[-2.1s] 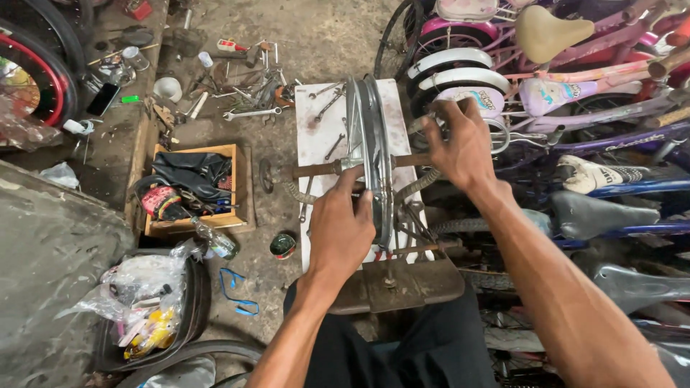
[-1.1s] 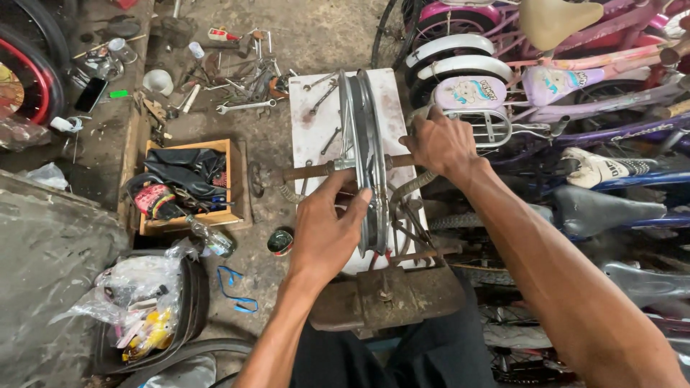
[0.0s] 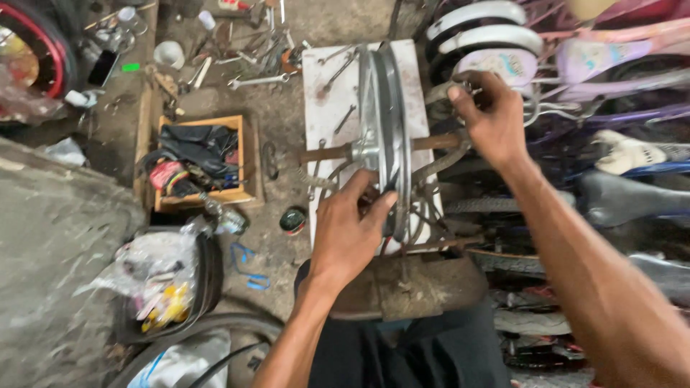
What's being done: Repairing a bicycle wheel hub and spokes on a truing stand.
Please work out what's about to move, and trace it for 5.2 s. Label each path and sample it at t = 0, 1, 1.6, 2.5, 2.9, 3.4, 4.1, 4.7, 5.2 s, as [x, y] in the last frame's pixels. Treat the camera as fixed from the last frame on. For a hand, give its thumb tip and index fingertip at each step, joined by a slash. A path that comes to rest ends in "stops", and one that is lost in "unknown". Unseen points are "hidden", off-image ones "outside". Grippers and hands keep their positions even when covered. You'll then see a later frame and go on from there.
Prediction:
silver spoked bicycle wheel: [383, 145] [407, 143] [400, 147] [393, 145] [389, 149] stops
small metal spoke wrench: [466, 89] [492, 235] [472, 237] [496, 221] [492, 225] [486, 226] [481, 231] stops
left hand: [391, 197]/[378, 188] [417, 203]/[401, 196] [396, 178]/[384, 167] [394, 171]/[383, 161] [390, 197]/[382, 186] [388, 224]/[380, 218] [387, 238]/[378, 233] [393, 209]/[383, 206] [394, 232]/[380, 219]
right hand: [454, 90]/[460, 82] [479, 236]/[486, 216] [463, 242]/[469, 222] [490, 223]/[489, 208] [485, 228]/[486, 211] [478, 229]/[480, 213] [473, 233]/[476, 214] stops

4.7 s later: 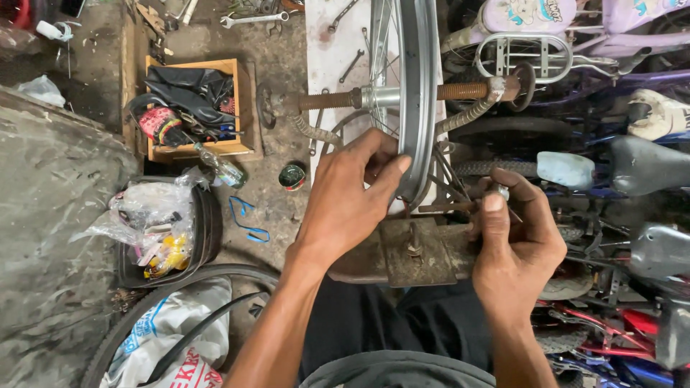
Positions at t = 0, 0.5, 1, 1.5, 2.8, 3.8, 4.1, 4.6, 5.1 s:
left hand: [405, 162]/[394, 159] [404, 188]/[390, 175] [400, 195]/[391, 185] [407, 160]/[395, 159] [406, 178]/[389, 165] [410, 152]/[395, 147] [395, 200]/[385, 188] [408, 161]/[396, 156] [412, 173]/[395, 155]

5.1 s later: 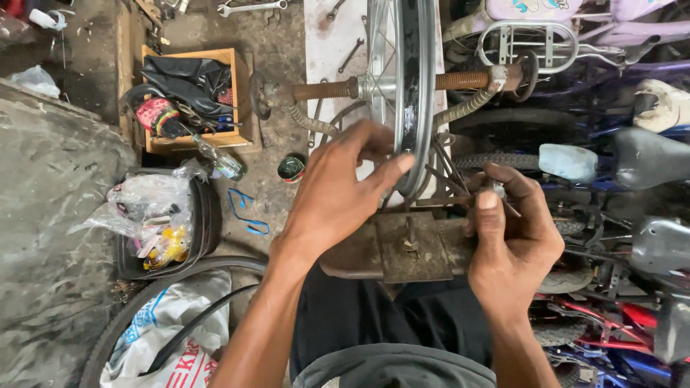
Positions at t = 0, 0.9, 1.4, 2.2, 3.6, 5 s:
left hand: [409, 165]/[391, 145] [406, 138]/[386, 118] [389, 195]/[380, 184] [394, 186]/[381, 173] [398, 145]/[384, 143] [401, 156]/[383, 143]

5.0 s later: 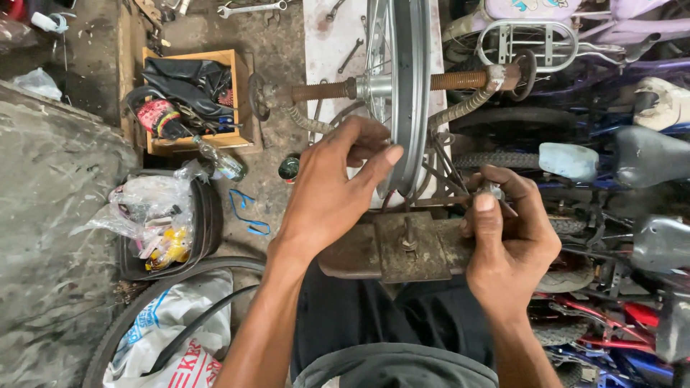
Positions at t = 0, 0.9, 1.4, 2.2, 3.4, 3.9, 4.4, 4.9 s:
small metal spoke wrench: [493, 193] [495, 195] [493, 193] [492, 193] [501, 187] [506, 175] [497, 173] [489, 177]
left hand: [400, 155]/[382, 142] [399, 153]/[388, 145] [386, 199]/[381, 179] [389, 200]/[381, 184] [395, 180]/[383, 174] [395, 188]/[381, 175] [396, 182]/[382, 174] [394, 179]/[385, 161]
right hand: [485, 194]/[487, 171] [485, 194]/[488, 173] [483, 194]/[487, 173] [484, 193]/[486, 172] [492, 188]/[496, 167] [498, 178]/[502, 157] [488, 173]/[493, 155] [478, 180]/[484, 160]

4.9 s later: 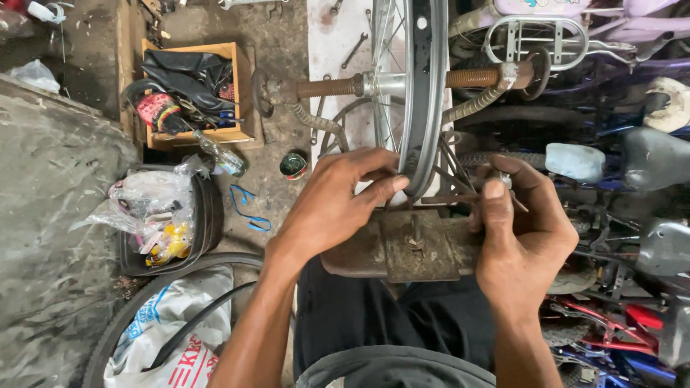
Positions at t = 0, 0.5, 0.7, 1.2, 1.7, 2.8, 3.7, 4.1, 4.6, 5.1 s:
left hand: [403, 180]/[393, 161] [253, 37]/[280, 72] [249, 46]/[271, 75] [257, 60]/[271, 80] [247, 54]/[265, 79] [252, 56]/[276, 68] [413, 167]/[399, 156] [417, 142]/[402, 140] [423, 55]/[416, 70] [402, 180]/[395, 165]

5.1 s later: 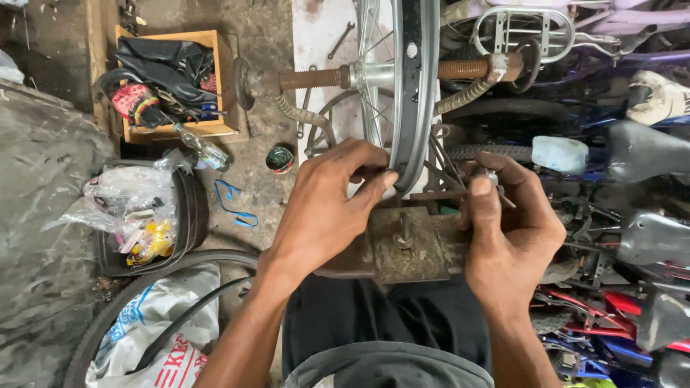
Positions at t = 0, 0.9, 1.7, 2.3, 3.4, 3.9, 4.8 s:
left hand: [392, 179]/[385, 164] [334, 51]/[323, 42] [350, 94]/[347, 88] [402, 169]/[386, 163] outside/[382, 6] outside/[347, 2] [406, 122]/[390, 120]

